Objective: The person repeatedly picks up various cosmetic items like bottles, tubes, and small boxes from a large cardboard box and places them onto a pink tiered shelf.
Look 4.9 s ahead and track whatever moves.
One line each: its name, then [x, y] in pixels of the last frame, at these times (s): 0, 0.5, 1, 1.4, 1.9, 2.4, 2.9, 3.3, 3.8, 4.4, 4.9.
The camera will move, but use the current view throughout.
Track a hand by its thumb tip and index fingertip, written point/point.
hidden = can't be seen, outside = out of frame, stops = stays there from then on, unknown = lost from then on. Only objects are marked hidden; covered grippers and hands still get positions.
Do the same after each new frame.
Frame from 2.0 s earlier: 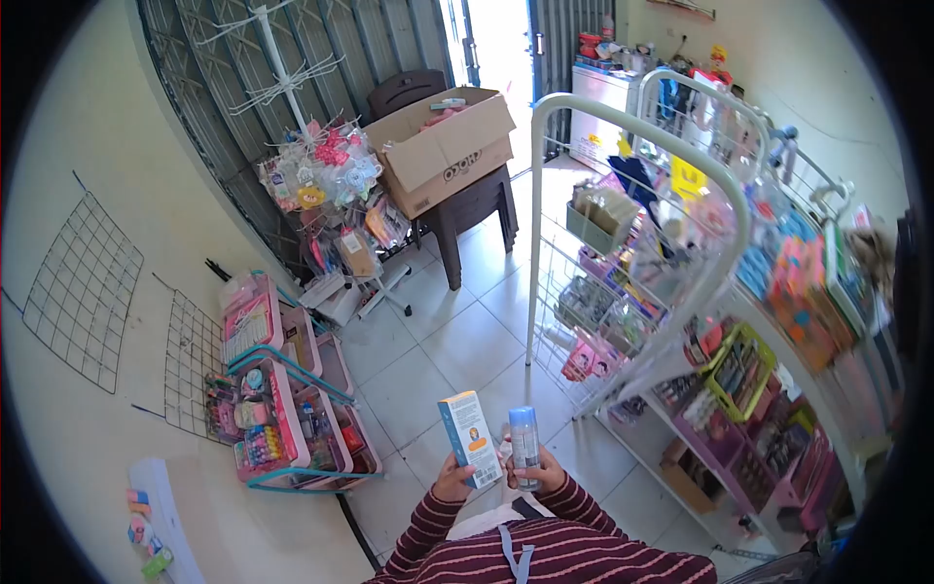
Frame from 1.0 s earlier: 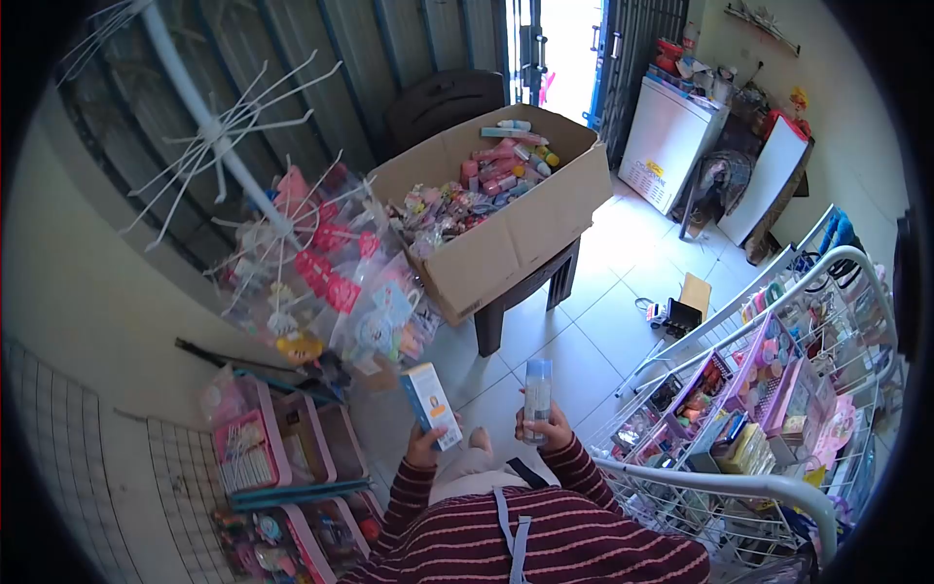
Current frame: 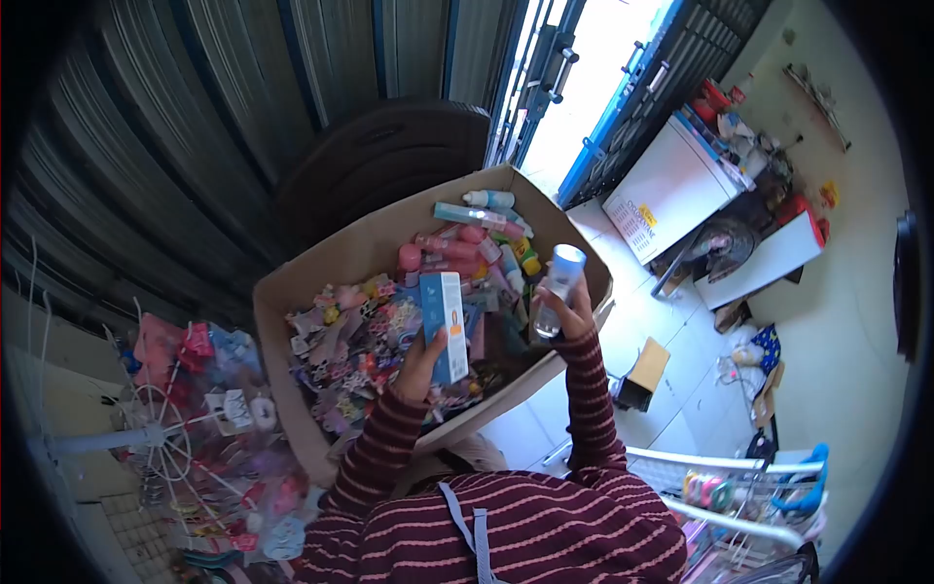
white and blue carton with orange top: [444, 327] [427, 302] [420, 305] [420, 305] hidden hidden hidden hidden hidden hidden hidden
clear bottle with blue cap: [556, 291] [464, 286] [423, 294] hidden hidden hidden hidden hidden hidden hidden hidden
left hand: [441, 329]/[451, 322] [437, 295]/[424, 301] [389, 359]/[394, 336] outside outside unknown
right hand: [544, 292]/[554, 266] [480, 301]/[465, 281] [446, 286]/[445, 258] outside outside unknown

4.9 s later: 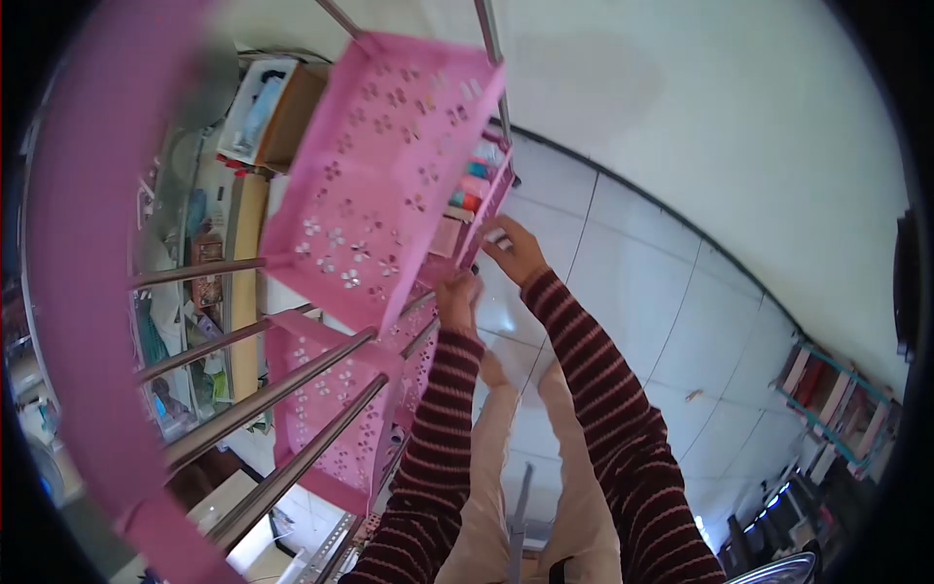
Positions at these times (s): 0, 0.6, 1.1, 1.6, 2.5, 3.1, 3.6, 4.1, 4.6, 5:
wide pale pink box: [445, 238] [427, 230] [484, 315] [747, 564] hidden hidden hidden hidden hidden hidden
tan box with white label: [458, 215] [445, 213] [518, 298] [800, 563] hidden hidden hidden hidden hidden hidden
left hand: [464, 273]/[463, 271] [442, 233]/[450, 238] [501, 338]/[493, 329] outside/[729, 541] unknown
right hand: [483, 247]/[484, 229] [463, 223]/[464, 213] [532, 318]/[539, 302] [778, 571]/[787, 548] unknown

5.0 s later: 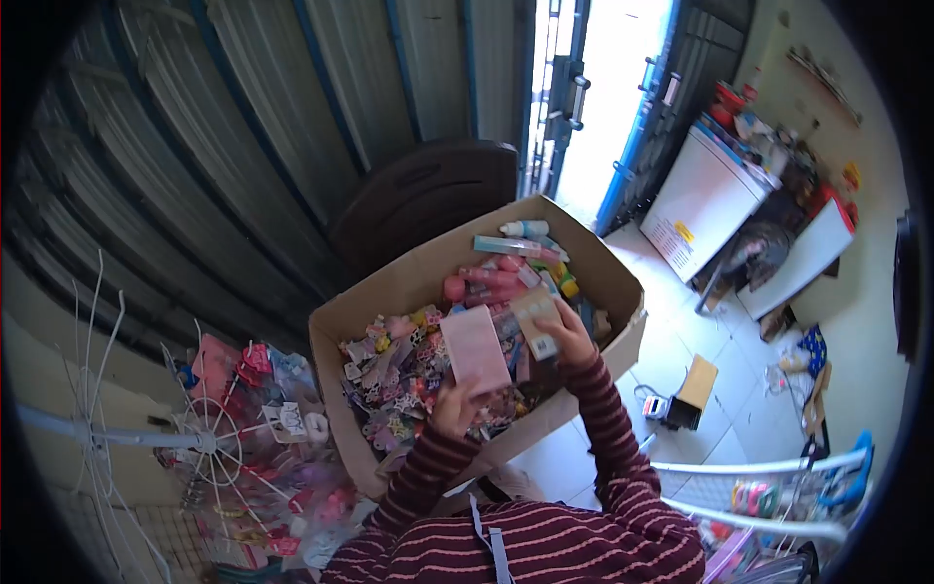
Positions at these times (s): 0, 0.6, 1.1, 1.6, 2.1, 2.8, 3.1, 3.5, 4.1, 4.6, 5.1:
wide pale pink box: [474, 350] [453, 304] [454, 311] stops
tan box with white label: [537, 323] [487, 294] hidden hidden hidden hidden hidden hidden hidden hidden hidden
left hand: [473, 374]/[473, 360] [477, 313]/[446, 300] outside/[383, 559] outside unknown
right hand: [540, 321]/[535, 301] [497, 278]/[491, 264] [400, 530]/[367, 527] outside unknown

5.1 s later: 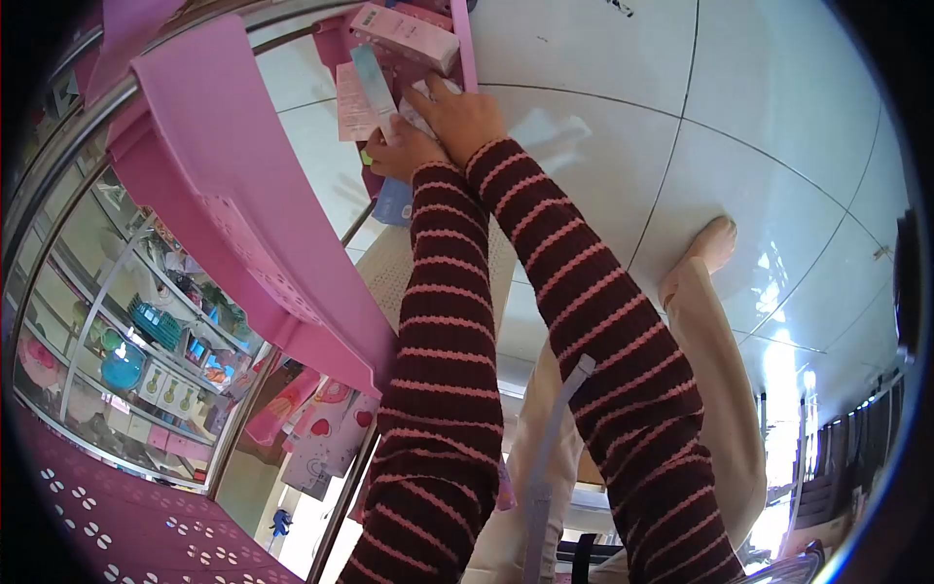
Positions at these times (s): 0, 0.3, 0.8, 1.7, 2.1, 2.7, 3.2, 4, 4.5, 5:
slim teal and pink box: [375, 91] [407, 129] hidden hidden hidden hidden hidden hidden [828, 520] [824, 519]
round white jar: [428, 105] [464, 168] hidden hidden hidden hidden hidden hidden [814, 547] [815, 545]
left hand: [392, 117]/[376, 134] [422, 170]/[438, 166] unknown
right hand: [421, 119]/[414, 90] [456, 175]/[451, 135] unknown

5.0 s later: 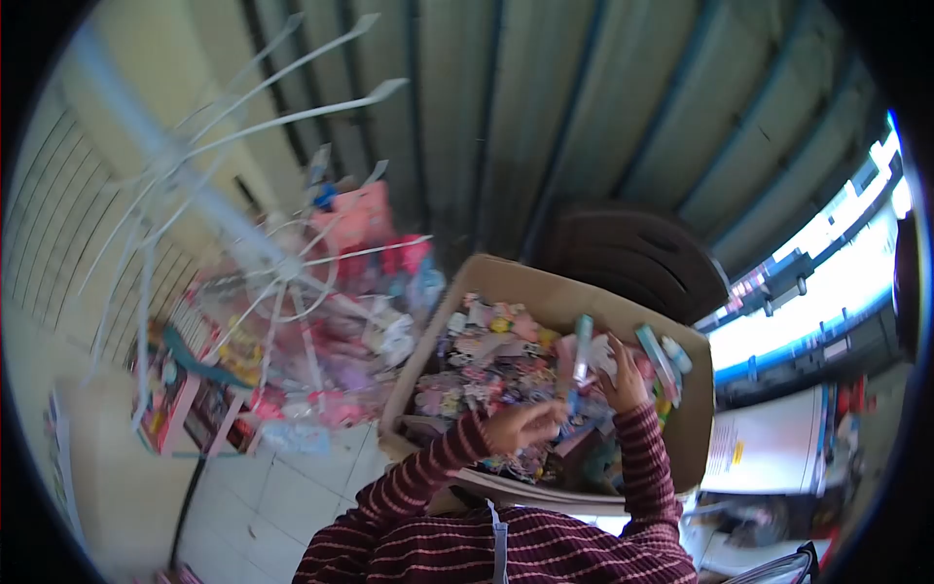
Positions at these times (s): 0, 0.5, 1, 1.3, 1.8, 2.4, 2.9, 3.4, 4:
left hand: [553, 434]/[569, 412] [237, 546]/[241, 518] outside outside outside unknown
right hand: [603, 374]/[614, 338] [266, 489]/[258, 479] [182, 561]/[180, 562] [143, 552]/[143, 553] [130, 566]/[132, 568] unknown

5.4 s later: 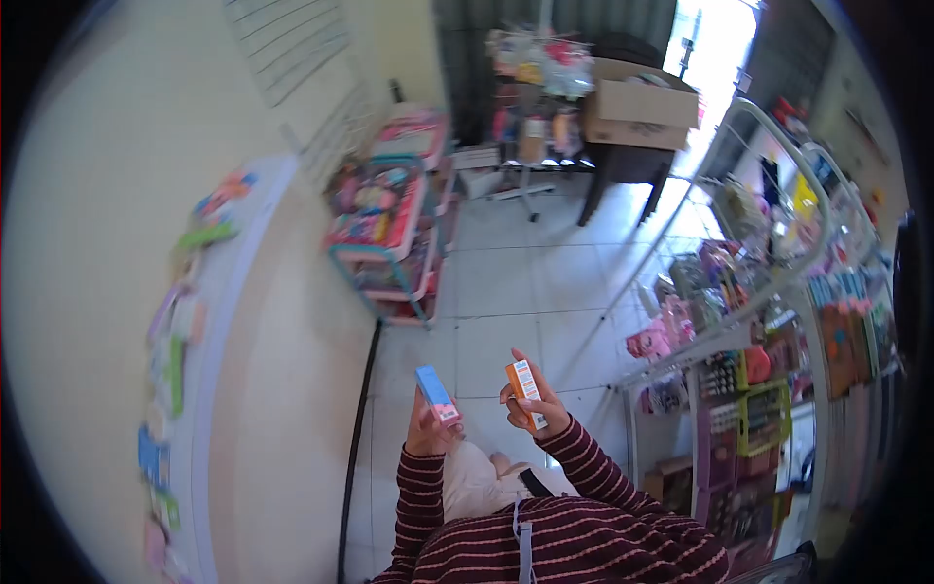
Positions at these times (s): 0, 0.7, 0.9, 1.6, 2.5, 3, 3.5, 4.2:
small pink and blue box: [438, 396] [516, 192] [545, 172] [585, 122] [647, 64] [629, 74] [631, 48] hidden
small orange box: [525, 394] [574, 213] [587, 215] [654, 106] [670, 71] [641, 71] [643, 48] hidden
left hand: [438, 421]/[423, 380] [506, 196]/[518, 198] [537, 175]/[547, 181] [576, 126]/[583, 133] [641, 67]/[647, 72] [631, 81]/[621, 77] [629, 57]/[624, 55] [604, 143]/[590, 147]
right hand: [525, 406]/[513, 357] [591, 209]/[578, 201] [602, 213]/[593, 207] [668, 107]/[657, 105] [679, 70]/[669, 70] [644, 75]/[641, 66] [655, 55]/[650, 50] [592, 102]/[588, 106]

